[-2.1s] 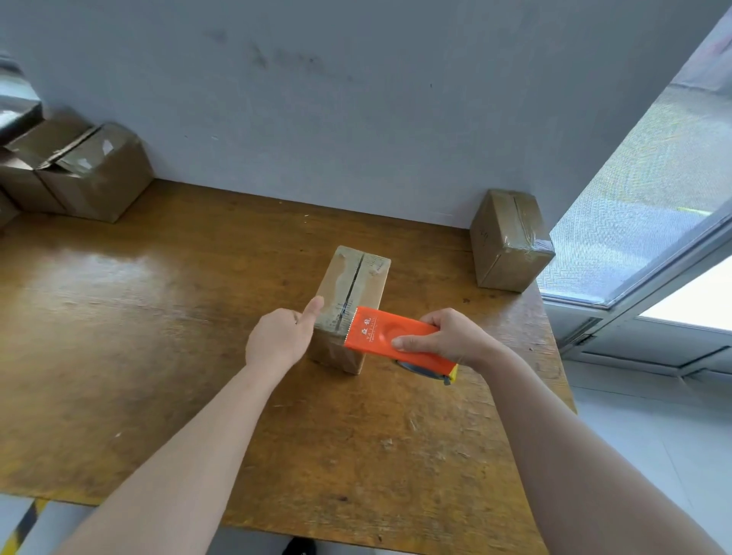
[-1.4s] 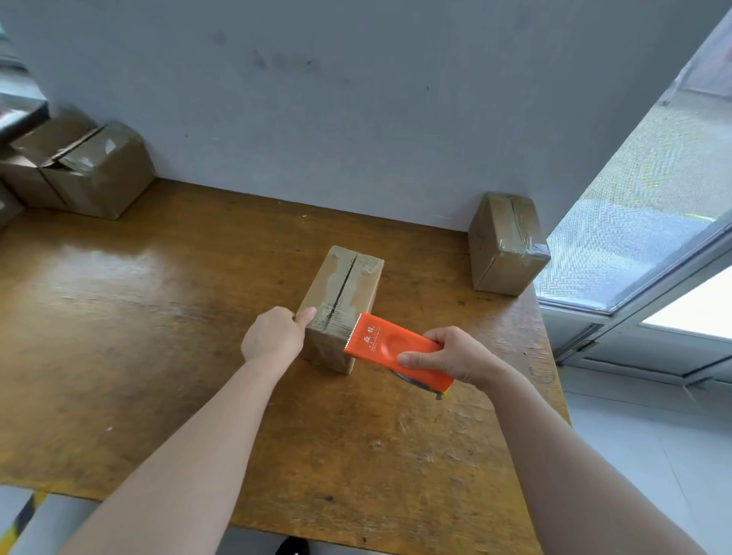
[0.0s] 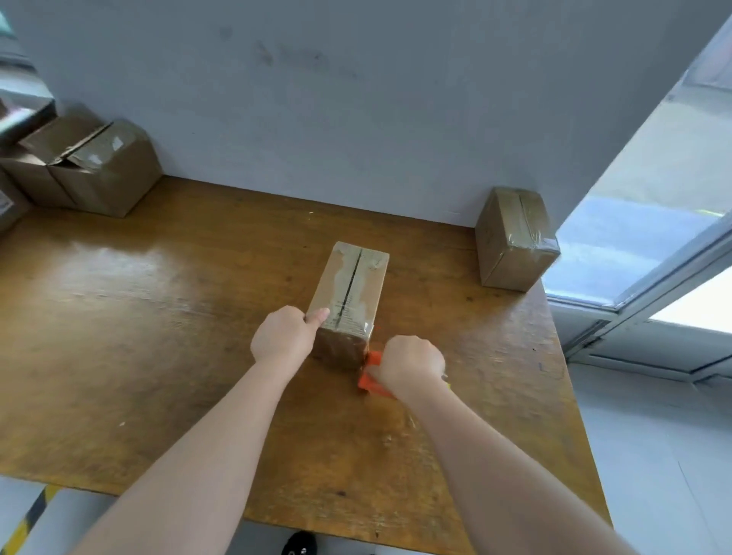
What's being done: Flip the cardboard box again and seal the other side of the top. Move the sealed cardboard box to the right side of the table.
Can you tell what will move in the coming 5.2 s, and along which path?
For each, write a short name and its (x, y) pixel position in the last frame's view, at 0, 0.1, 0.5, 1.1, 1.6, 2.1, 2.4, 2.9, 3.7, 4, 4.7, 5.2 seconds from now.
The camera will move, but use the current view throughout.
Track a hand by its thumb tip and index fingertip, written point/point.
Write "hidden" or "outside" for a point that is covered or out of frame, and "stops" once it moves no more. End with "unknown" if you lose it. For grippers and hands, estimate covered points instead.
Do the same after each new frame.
orange tape dispenser: (383, 375) (398, 352) (409, 302) (407, 301) (408, 311) (404, 302) (405, 306) (404, 307) (410, 337) (388, 376) (395, 374) (395, 374)
small cardboard box with torn tape marks: (350, 302) (350, 300) (354, 300) (352, 300) (353, 298) (351, 297) (352, 297) (355, 296) (346, 290) (345, 292) (390, 261) (449, 255)
left hand: (324, 304)/(302, 336) (323, 303)/(302, 338) (343, 307)/(317, 329) (333, 323)/(322, 321) (335, 319)/(323, 316) (333, 319)/(322, 315) (335, 320)/(325, 314) (336, 306)/(318, 334) (351, 310)/(297, 280) (342, 314)/(295, 283) (354, 252)/(350, 243) (441, 236)/(435, 232)
right hand: (375, 362)/(395, 363) (386, 345)/(414, 352) (393, 323)/(412, 329) (375, 329)/(408, 323) (397, 319)/(407, 322) (374, 326)/(405, 321) (377, 312)/(410, 317) (392, 305)/(408, 317) (409, 349)/(418, 356) (382, 390)/(404, 390) (397, 266)/(416, 255) (482, 242)/(490, 239)

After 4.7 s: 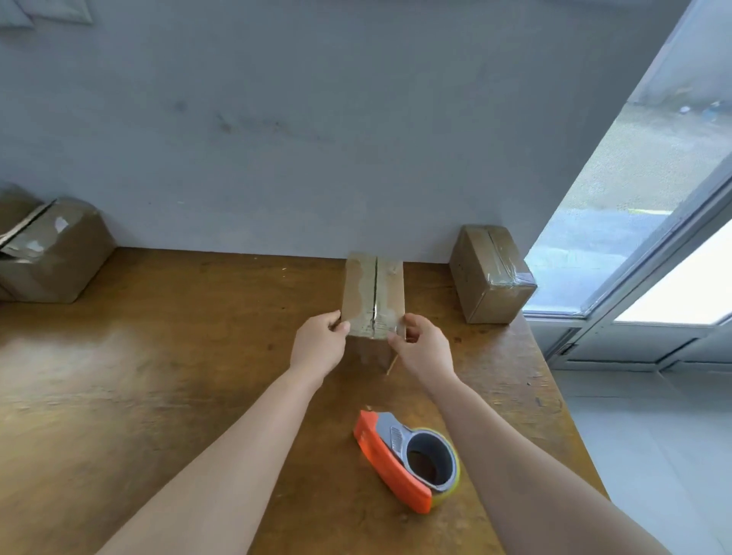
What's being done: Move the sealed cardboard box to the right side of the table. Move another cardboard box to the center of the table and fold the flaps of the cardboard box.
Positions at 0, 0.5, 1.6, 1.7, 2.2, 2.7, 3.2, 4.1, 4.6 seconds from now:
small cardboard box with torn tape marks: (373, 309) (436, 288) (445, 276) stops
left hand: (342, 319)/(335, 307) (424, 286)/(416, 280) (280, 328)/(273, 309) (219, 351)/(214, 333) outside outside outside outside outside
right hand: (389, 329)/(405, 312) (465, 288)/(471, 282) (353, 321)/(353, 301) (306, 338)/(305, 313) (4, 442)/(15, 414) outside outside outside (32, 454)/(100, 408)

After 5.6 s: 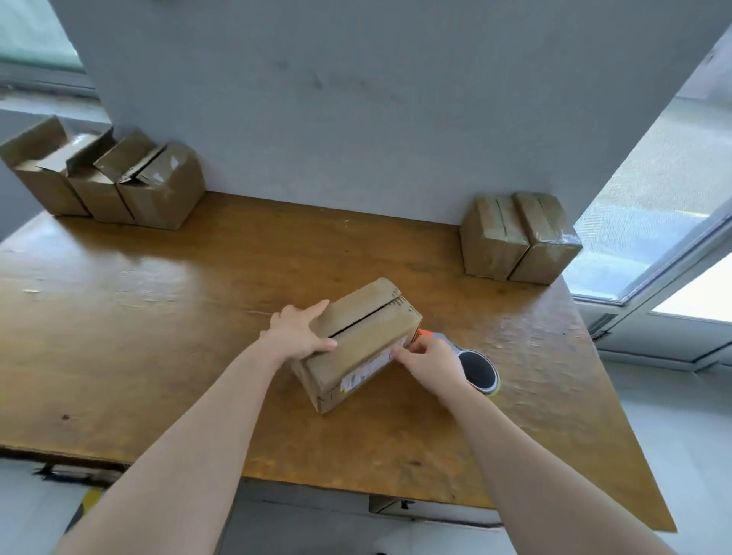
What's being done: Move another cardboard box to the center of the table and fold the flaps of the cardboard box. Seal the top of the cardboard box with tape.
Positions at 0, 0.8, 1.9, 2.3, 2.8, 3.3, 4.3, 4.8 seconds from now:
orange tape dispenser: (463, 364) (445, 262) (399, 283) (408, 296) (418, 288) (412, 292) (403, 311) (397, 311)
cardboard box with white shipping label: (356, 342) (383, 333) (410, 339) (410, 339) (410, 339) (410, 339) (407, 348) (407, 349)
left hand: (337, 339)/(324, 297) (372, 348)/(379, 294) (338, 261)/(343, 271) (321, 265)/(324, 279) (343, 275)/(343, 289) (331, 297)/(332, 306) (336, 322)/(340, 334) (335, 314)/(355, 323)
right hand: (394, 349)/(406, 358) (474, 245)/(464, 263) (372, 255)/(404, 271) (376, 271)/(422, 279) (390, 274)/(432, 283) (378, 277)/(416, 275) (369, 303)/(407, 292) (363, 304)/(406, 294)

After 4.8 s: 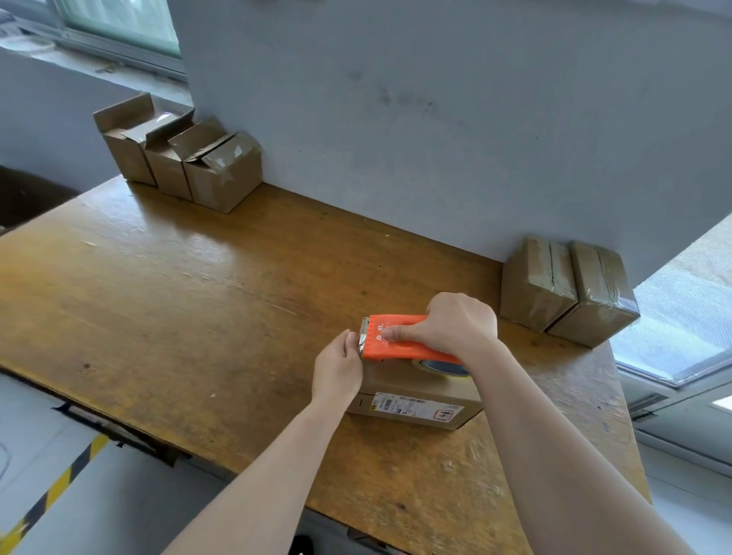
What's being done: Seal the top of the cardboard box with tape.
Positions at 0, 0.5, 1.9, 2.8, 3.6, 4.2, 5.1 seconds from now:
orange tape dispenser: (414, 342) (422, 344) (493, 353) (548, 370) (539, 374) (541, 396) (506, 387)
cardboard box with white shipping label: (412, 389) (421, 386) (439, 380) (438, 374) (457, 374) (437, 362) (429, 362)
left hand: (350, 329)/(368, 343) (365, 323)/(365, 303) (370, 324)/(365, 318) (366, 326)/(361, 321) (472, 350)/(420, 315) (455, 345)/(415, 302) (455, 345)/(415, 302)
right hand: (379, 326)/(427, 326) (388, 328)/(429, 323) (470, 337)/(488, 338) (539, 359)/(540, 363) (524, 359)/(526, 364) (538, 385)/(529, 389) (498, 370)/(519, 379)

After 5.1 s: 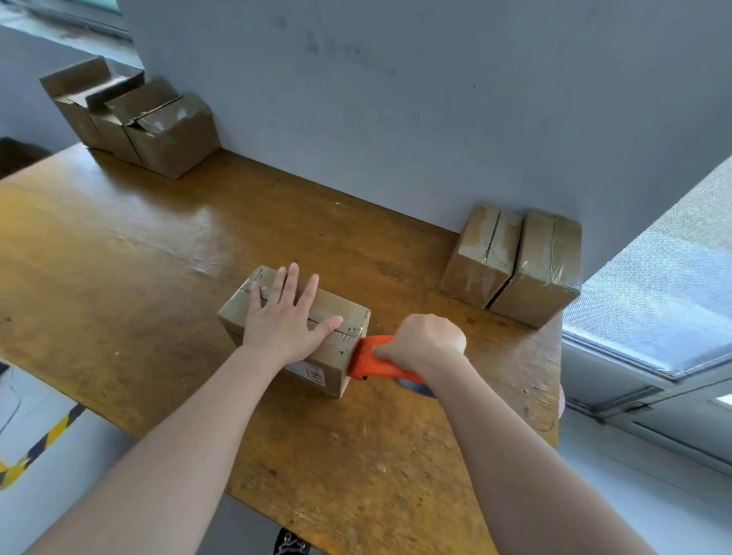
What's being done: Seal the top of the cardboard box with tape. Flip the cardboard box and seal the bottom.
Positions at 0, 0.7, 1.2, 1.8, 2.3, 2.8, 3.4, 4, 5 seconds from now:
orange tape dispenser: (391, 362) (389, 368) (403, 324) (353, 319) (341, 325) (359, 337) stops
cardboard box with white shipping label: (297, 330) (294, 330) (307, 314) (297, 310) stops
left hand: (341, 314)/(314, 269) (341, 316)/(323, 275) (327, 350)/(341, 294) (303, 272)/(311, 287) (289, 295)/(286, 302) (243, 318)/(245, 323) (250, 327)/(252, 329) (252, 335)/(260, 333) (260, 343)/(262, 346)
right hand: (386, 344)/(406, 354) (385, 349)/(407, 365) (403, 304)/(418, 342) (346, 299)/(357, 318) (328, 305)/(349, 311) (336, 315)/(368, 323) stops

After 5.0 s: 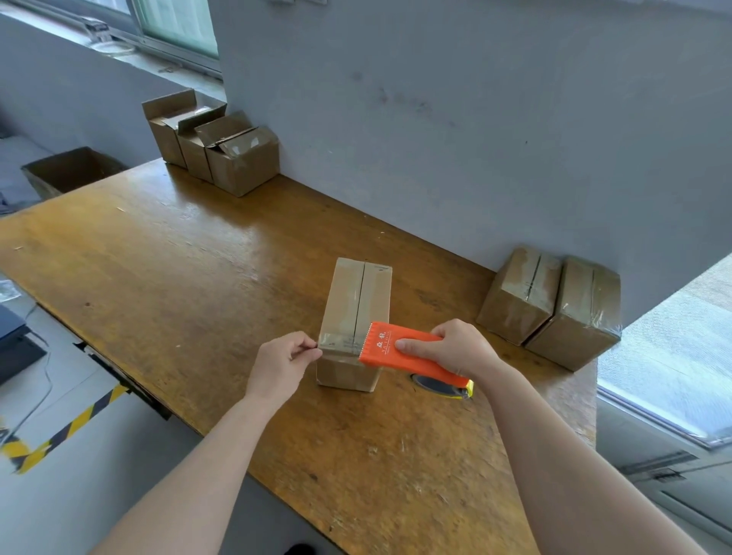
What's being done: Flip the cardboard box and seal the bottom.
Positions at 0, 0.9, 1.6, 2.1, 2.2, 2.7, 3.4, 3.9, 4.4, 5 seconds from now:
orange tape dispenser: (415, 356) (416, 352) (415, 358) (451, 359) (447, 356) (419, 343) (406, 385) (421, 322) (408, 344) (411, 332)
cardboard box with white shipping label: (355, 323) (355, 323) (358, 313) (360, 314) (361, 313) (360, 313) (364, 314) (365, 309) stops
left hand: (318, 350)/(320, 353) (312, 341)/(324, 341) (327, 316)/(318, 337) (328, 315)/(319, 337) (329, 315)/(320, 337) (326, 316)/(321, 341) (332, 316)/(321, 335) (338, 316)/(329, 335) (333, 315)/(333, 338) (340, 314)/(331, 337)
right hand: (396, 334)/(420, 344) (398, 331)/(419, 341) (404, 342)/(424, 356) (436, 347)/(457, 355) (432, 344)/(459, 355) (404, 331)/(436, 330) (404, 372)/(423, 385) (364, 332)/(418, 335) (396, 336)/(408, 351) (383, 350)/(413, 339)

